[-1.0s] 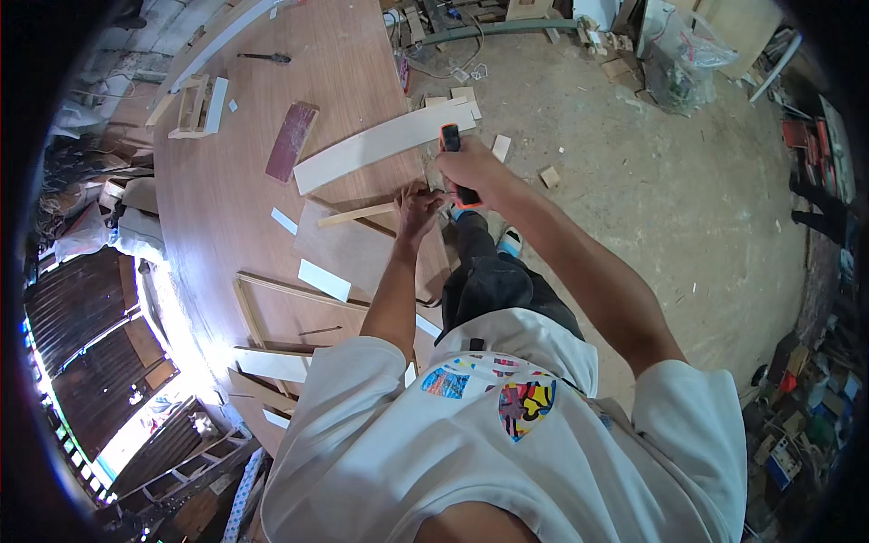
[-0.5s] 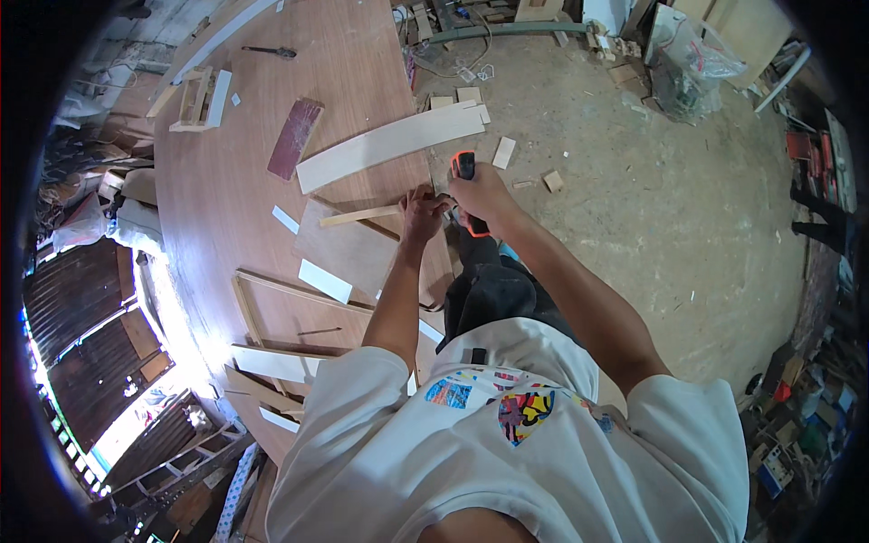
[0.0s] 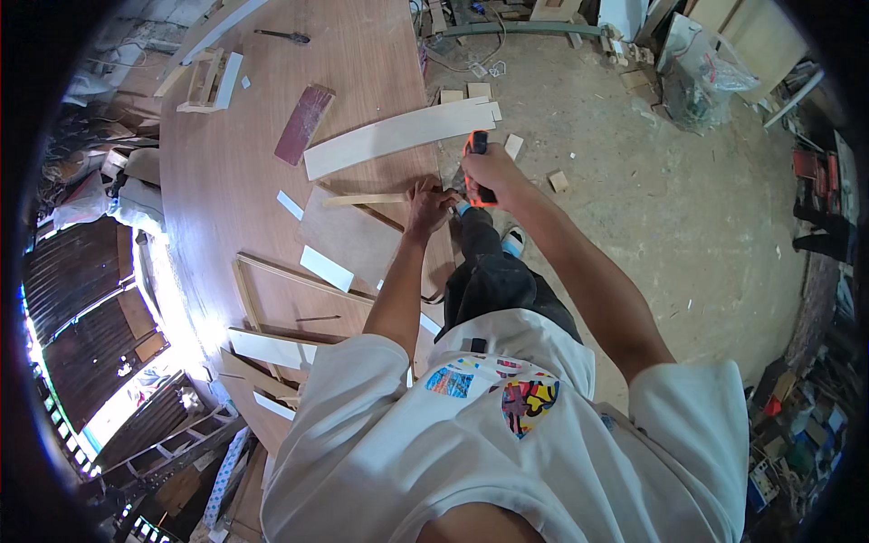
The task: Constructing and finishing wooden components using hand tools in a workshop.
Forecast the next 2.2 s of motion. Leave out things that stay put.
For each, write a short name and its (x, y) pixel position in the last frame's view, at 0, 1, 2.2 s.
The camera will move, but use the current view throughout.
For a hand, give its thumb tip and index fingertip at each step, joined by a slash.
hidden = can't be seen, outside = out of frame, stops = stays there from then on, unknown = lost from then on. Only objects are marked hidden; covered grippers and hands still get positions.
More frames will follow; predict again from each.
hand saw with orange and black handle: (475, 170) (467, 166) (472, 190)
narrow light wooden strip: (379, 198) (376, 202) (378, 219)
right hand: (460, 163)/(463, 165) (453, 157)/(456, 162) (467, 183)/(470, 189)

